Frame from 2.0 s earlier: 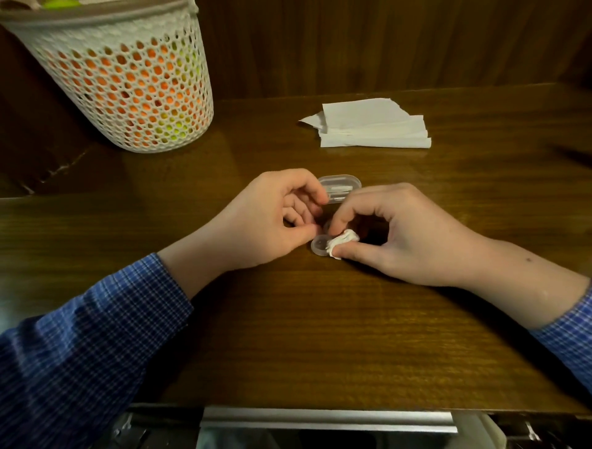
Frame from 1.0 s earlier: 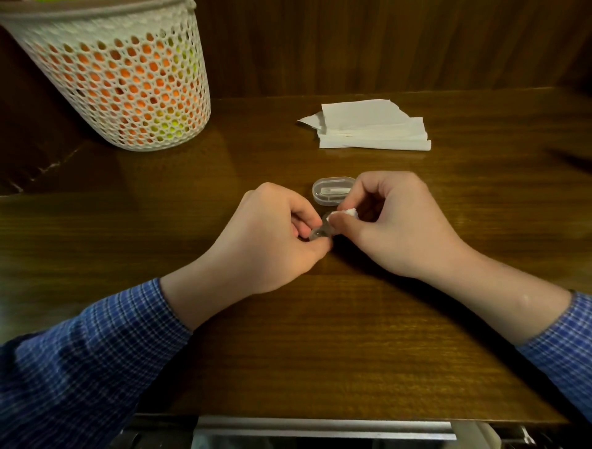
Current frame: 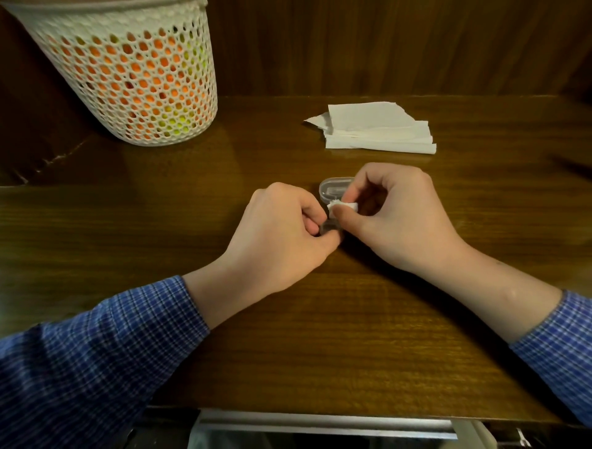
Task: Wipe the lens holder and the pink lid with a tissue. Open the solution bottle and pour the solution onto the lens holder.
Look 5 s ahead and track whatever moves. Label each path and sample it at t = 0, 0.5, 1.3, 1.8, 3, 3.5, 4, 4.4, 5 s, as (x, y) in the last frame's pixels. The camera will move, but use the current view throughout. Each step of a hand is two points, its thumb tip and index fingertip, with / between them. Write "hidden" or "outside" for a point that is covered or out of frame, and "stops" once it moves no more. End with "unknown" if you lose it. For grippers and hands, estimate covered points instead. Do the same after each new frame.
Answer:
clear double-well lens holder: (329, 223) (327, 222) (328, 227) (335, 236) (330, 230) (327, 229) (343, 228) stops
small folded tissue piece: (341, 206) (339, 210) (359, 219) (342, 221) (350, 216) (348, 220) (345, 209) (282, 232) (229, 156)
left hand: (341, 231)/(335, 224) (335, 231)/(332, 227) (324, 236)/(326, 226) (325, 241)/(335, 225) (332, 232)/(328, 225) (335, 234)/(329, 230) (329, 222)/(332, 194) (269, 229)/(276, 228) (220, 164)/(229, 182)
right hand: (330, 205)/(343, 204) (332, 217)/(334, 213) (352, 228)/(343, 213) (344, 219)/(327, 219) (349, 222)/(341, 216) (343, 224)/(338, 222) (358, 209)/(349, 201) (285, 239)/(280, 232) (417, 229)/(410, 213)

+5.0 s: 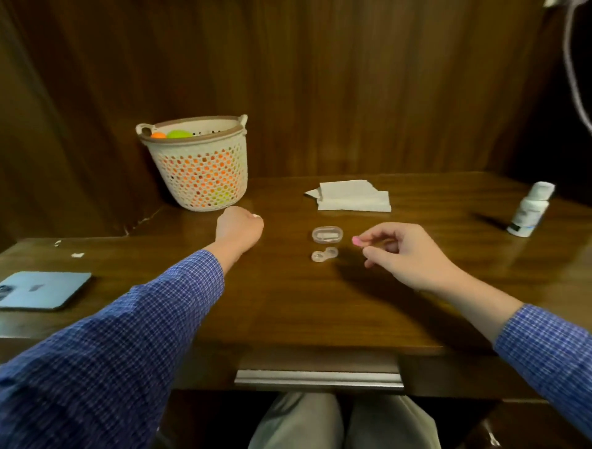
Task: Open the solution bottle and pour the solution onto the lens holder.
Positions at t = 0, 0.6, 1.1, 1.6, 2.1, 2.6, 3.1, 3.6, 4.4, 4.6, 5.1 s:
white flip-cap solution bottle: (530, 210) (530, 210) (478, 203) (390, 212) (376, 220) (373, 220) (374, 216) (380, 232) (354, 228) (351, 229) (347, 228)
left hand: (253, 219)/(258, 229) (446, 205)/(457, 207) (458, 183)/(459, 177) (385, 169)/(389, 171) (363, 183)/(369, 204) (346, 188)/(363, 194) (355, 212)/(375, 217) (323, 255)/(319, 243) (322, 261)/(320, 232) (321, 263)/(321, 235) (321, 263)/(321, 236)
right hand: (362, 249)/(356, 239) (520, 222)/(567, 215) (465, 211)/(475, 203) (379, 227)/(380, 215) (370, 233)/(367, 225) (376, 226)/(365, 221) (383, 208)/(353, 212) (388, 219)/(361, 233) (352, 208)/(347, 221) (345, 207)/(341, 223) (336, 213)/(337, 224)

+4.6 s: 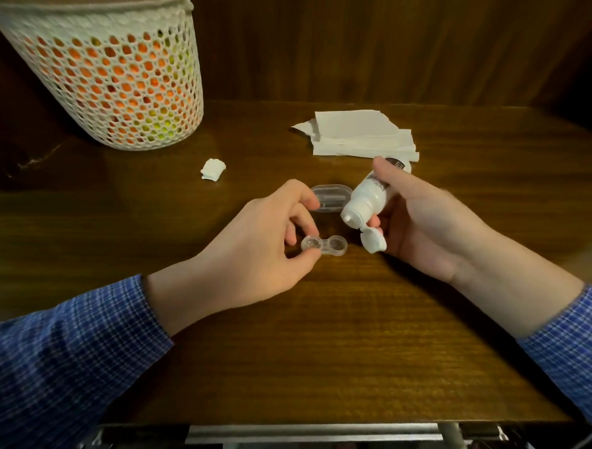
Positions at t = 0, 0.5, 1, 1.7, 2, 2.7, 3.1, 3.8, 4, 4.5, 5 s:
right hand: (368, 156)/(355, 182) (353, 167)/(350, 184) (349, 167)/(348, 176) (352, 180)/(343, 190) (347, 177)/(343, 188) stops

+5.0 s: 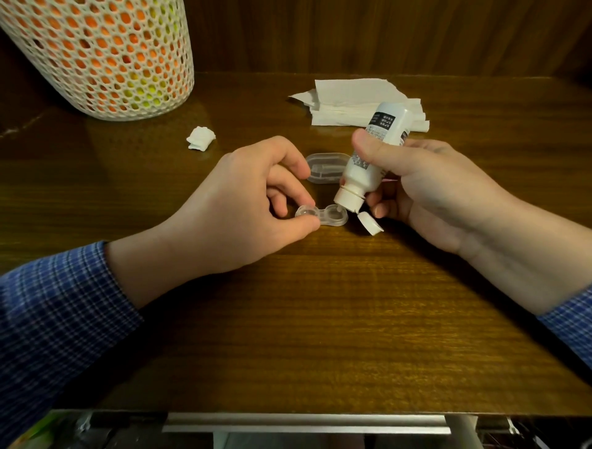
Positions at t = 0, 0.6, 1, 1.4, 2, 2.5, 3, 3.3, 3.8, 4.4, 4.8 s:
white flip-cap solution bottle: (375, 156) (375, 154) (374, 155) (375, 154) (375, 154) (375, 154) (378, 151) (378, 153) (377, 155) (385, 150) (389, 149)
left hand: (323, 222)/(314, 176) (324, 223)/(314, 177) (324, 223)/(315, 176) (323, 218)/(314, 173) (324, 222)/(314, 177) (324, 223)/(315, 177) (323, 219)/(314, 175) (324, 222)/(315, 177) (323, 221)/(315, 179) (330, 235)/(319, 178) (335, 248)/(326, 174)
right hand: (347, 134)/(346, 152) (352, 130)/(350, 148) (349, 132)/(349, 149) (351, 132)/(349, 150) (351, 131)/(349, 149) (349, 133)/(349, 151) (354, 127)/(354, 147) (353, 128)/(352, 149) (351, 131)/(352, 149) (363, 118)/(360, 147) (367, 118)/(364, 145)

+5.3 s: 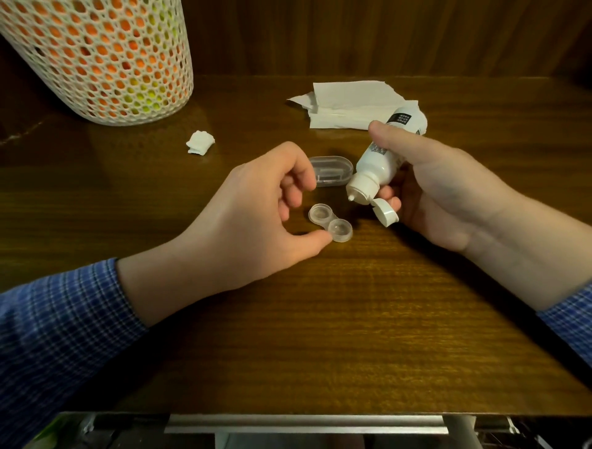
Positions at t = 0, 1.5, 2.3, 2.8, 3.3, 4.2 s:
left hand: (334, 238)/(317, 189) (336, 228)/(325, 177) stops
right hand: (363, 124)/(363, 153) (352, 138)/(354, 156) (351, 139)/(351, 151) (353, 136)/(354, 152) (355, 129)/(358, 150) (359, 128)/(362, 150)

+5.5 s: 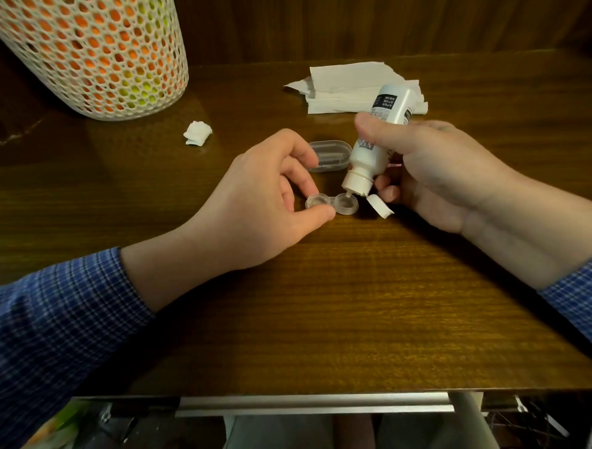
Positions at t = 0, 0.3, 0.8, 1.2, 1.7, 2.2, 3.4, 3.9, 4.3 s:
right hand: (350, 117)/(353, 130) (361, 100)/(366, 129) (348, 117)/(351, 131) (349, 117)/(353, 130) (357, 108)/(361, 133) (351, 116)/(355, 130) (351, 118)/(354, 131) (354, 112)/(356, 131) (358, 111)/(362, 131)

